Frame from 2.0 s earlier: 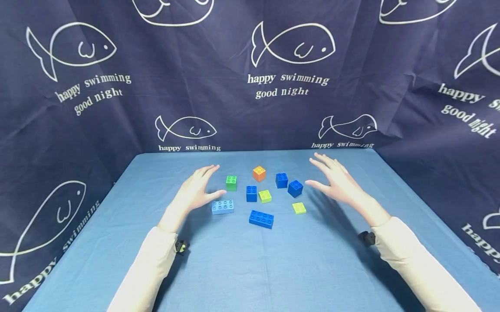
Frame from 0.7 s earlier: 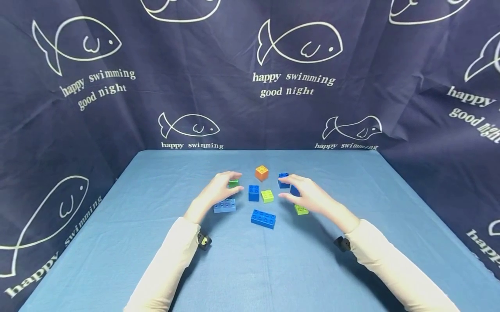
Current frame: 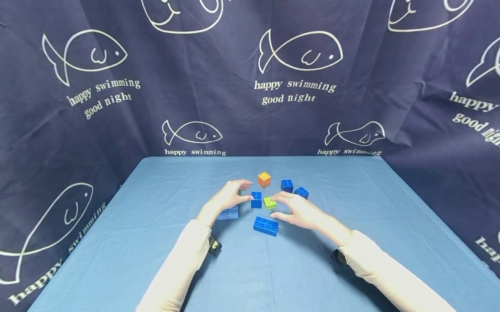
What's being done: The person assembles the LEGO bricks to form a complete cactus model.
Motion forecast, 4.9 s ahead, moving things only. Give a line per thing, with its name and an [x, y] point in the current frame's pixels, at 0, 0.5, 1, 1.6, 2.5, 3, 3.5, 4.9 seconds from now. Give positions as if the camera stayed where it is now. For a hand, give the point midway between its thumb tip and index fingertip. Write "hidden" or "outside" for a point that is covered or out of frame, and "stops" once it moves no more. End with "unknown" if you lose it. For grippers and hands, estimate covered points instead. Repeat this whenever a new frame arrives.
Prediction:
dark blue square brick: [256, 200] [256, 200] [256, 200] [256, 200] [256, 202] [258, 205] [261, 209] [267, 219]
long dark blue brick: [266, 225] [266, 225] [265, 225] [267, 224] [270, 222] [278, 213] [283, 207] [276, 206]
left hand: [257, 191] [259, 195] [259, 197] [257, 198] [258, 200] [260, 204] [263, 209] [268, 216]
right hand: [275, 209] [271, 216] [272, 224] [272, 226] [275, 223] [282, 214] [288, 209] [281, 208]

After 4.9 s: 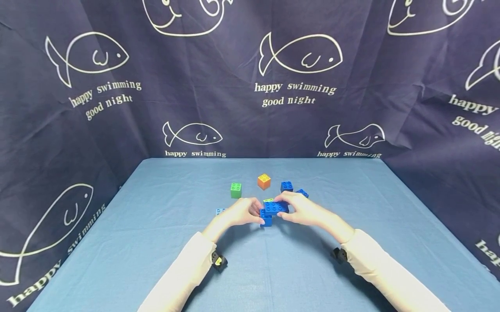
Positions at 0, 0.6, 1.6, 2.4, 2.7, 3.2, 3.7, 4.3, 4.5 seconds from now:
left hand: [268, 217] [265, 218] [265, 218] [265, 218] [266, 218] [265, 219] [261, 214] [266, 203] [267, 202]

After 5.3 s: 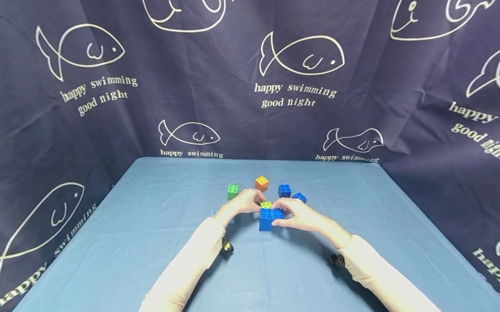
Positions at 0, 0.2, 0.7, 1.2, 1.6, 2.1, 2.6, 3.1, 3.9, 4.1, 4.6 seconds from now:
lime green square brick: [266, 205] [266, 206] [263, 206] [260, 205] [260, 204] [259, 202] [255, 198] [255, 193] [260, 198] [261, 199] [262, 203]
left hand: [268, 206] [268, 207] [265, 206] [262, 206] [263, 207] [261, 204] [259, 199] [259, 192] [263, 199] [265, 201] [266, 204]

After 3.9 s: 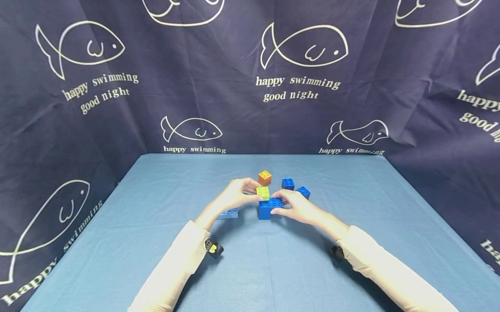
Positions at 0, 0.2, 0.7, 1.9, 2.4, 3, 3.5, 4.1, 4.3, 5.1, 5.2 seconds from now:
left hand: [266, 194] [268, 196] [269, 199] [270, 201] [270, 201] [270, 202] [269, 201] [265, 201] [258, 202] [240, 209] [238, 209]

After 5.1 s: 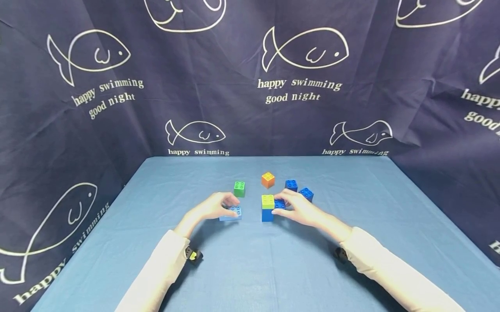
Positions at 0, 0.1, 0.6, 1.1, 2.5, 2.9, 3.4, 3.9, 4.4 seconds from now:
long light blue brick: [231, 213] [231, 213] [231, 213] [230, 210] [237, 200] [239, 197] [243, 193] [247, 192] [255, 193]
left hand: [243, 210] [241, 210] [236, 214] [235, 212] [242, 200] [245, 198] [247, 195] [252, 193] [259, 193]

